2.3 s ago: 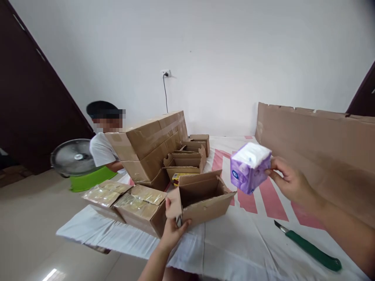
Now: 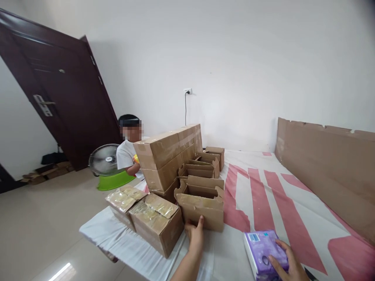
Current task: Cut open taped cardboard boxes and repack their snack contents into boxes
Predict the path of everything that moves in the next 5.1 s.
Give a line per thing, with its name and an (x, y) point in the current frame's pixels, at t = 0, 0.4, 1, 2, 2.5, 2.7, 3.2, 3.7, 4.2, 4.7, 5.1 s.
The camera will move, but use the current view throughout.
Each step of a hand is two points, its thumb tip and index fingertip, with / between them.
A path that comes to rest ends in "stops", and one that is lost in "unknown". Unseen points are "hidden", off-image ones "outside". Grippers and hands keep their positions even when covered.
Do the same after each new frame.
purple tissue pack: (265, 253) (265, 253) (247, 247) (201, 200) stops
open cardboard box: (200, 205) (201, 192) (205, 178) stops
taped cardboard box: (156, 222) (156, 222) (156, 222) (157, 222) (224, 235) (245, 242) (249, 241) (264, 247) (262, 246) (262, 252) (260, 251)
taped cardboard box: (126, 204) (126, 204) (126, 204) (127, 207) (159, 233) (168, 233) stops
green utility knife: outside outside outside outside outside outside outside outside (307, 245) (251, 231) (246, 235)
left hand: (201, 213)/(192, 215) (200, 202)/(196, 201) (207, 199)/(206, 197) (113, 196)/(109, 198) (138, 264)/(131, 266) unknown
right hand: (272, 254)/(275, 241) (272, 254)/(275, 243) (255, 259)/(252, 236) (165, 257)/(189, 211) (247, 260)/(250, 222) (279, 269)/(272, 238) outside/(288, 272) outside (311, 252)/(299, 231) (258, 236)/(248, 232) (253, 237)/(250, 235)

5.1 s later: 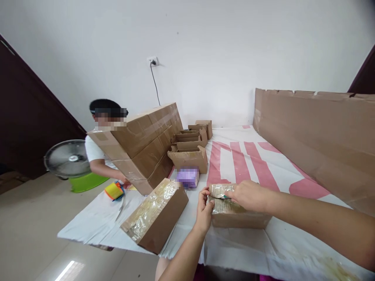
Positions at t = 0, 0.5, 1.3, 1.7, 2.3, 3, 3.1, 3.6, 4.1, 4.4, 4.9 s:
taped cardboard box: (238, 208) (243, 209) (243, 208) (245, 207) (248, 214) stops
green utility knife: (227, 198) (232, 197) hidden hidden (292, 216) (308, 223) stops
left hand: (213, 201)/(210, 195) (217, 202)/(217, 197) (217, 202)/(217, 197) (219, 199)/(220, 190) (221, 221)/(220, 223) (220, 224)/(221, 227) (220, 224)/(221, 226) (220, 223)/(222, 226) (220, 223)/(221, 226) (218, 222)/(222, 227) (215, 223)/(222, 228)
right hand: (233, 198)/(231, 197) (247, 198)/(239, 197) (266, 202)/(253, 200) unknown

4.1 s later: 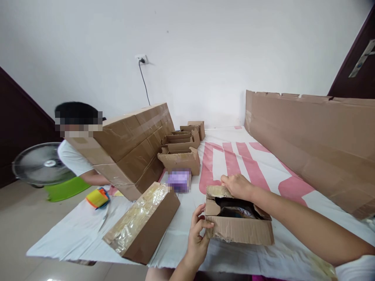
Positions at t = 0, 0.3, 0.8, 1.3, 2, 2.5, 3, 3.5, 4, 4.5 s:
taped cardboard box: (238, 216) (237, 217) (237, 216) (237, 215) (236, 209) stops
left hand: (211, 227)/(213, 230) (210, 226)/(213, 230) (207, 226)/(214, 231) (207, 224)/(215, 228) (212, 204)/(212, 199) (211, 205)/(208, 195) (210, 205)/(209, 198) stops
right hand: (223, 184)/(224, 184) (222, 181)/(222, 179) (250, 168)/(246, 171) (313, 274)/(299, 261) (263, 219)/(257, 215) (239, 212)/(235, 203) (235, 197)/(235, 201) (237, 198)/(234, 203) (238, 207)/(234, 213) (236, 199)/(232, 206)

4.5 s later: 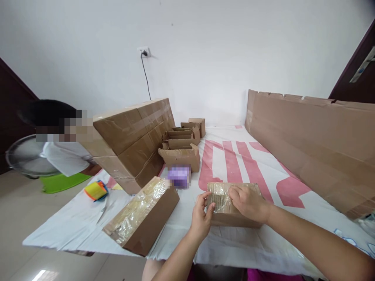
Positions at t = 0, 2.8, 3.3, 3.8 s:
right hand: (236, 196)/(232, 202) (238, 280)/(236, 264) (334, 238)/(327, 237) (328, 219)/(328, 223)

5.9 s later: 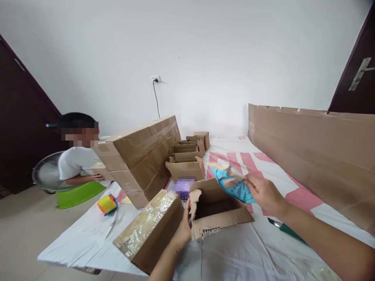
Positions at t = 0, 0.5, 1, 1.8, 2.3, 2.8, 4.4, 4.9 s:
open cardboard box: (186, 169) (186, 169) (186, 169) (186, 169) (186, 169) (186, 169) (188, 163) (183, 159)
taped cardboard box: (219, 209) (203, 199) (203, 199) (203, 199) (203, 198) (206, 191) (216, 194) (216, 194)
blue and white snack bag: (233, 184) (248, 247) (253, 231) (257, 230) (249, 228) stops
open cardboard box: (185, 151) (185, 151) (185, 151) (185, 151) (185, 151) (185, 151) (195, 146) (193, 149)
left hand: (204, 226)/(192, 199) (208, 243)/(207, 240) unknown
right hand: (245, 182)/(244, 188) (264, 252)/(259, 244) (269, 242)/(265, 227) (266, 224)/(264, 218) (217, 210)/(216, 191) (219, 194)/(220, 194) (195, 153)/(196, 150) (195, 148)/(196, 144)

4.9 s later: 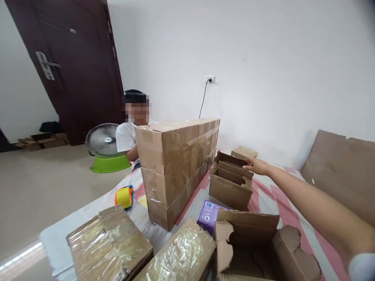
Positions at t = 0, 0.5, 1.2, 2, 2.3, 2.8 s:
taped cardboard box: (258, 251) (251, 245) (233, 222) (225, 203) stops
right hand: (243, 168)/(243, 163) outside/(284, 266) (257, 236)/(254, 238) (246, 271)/(238, 243) outside outside

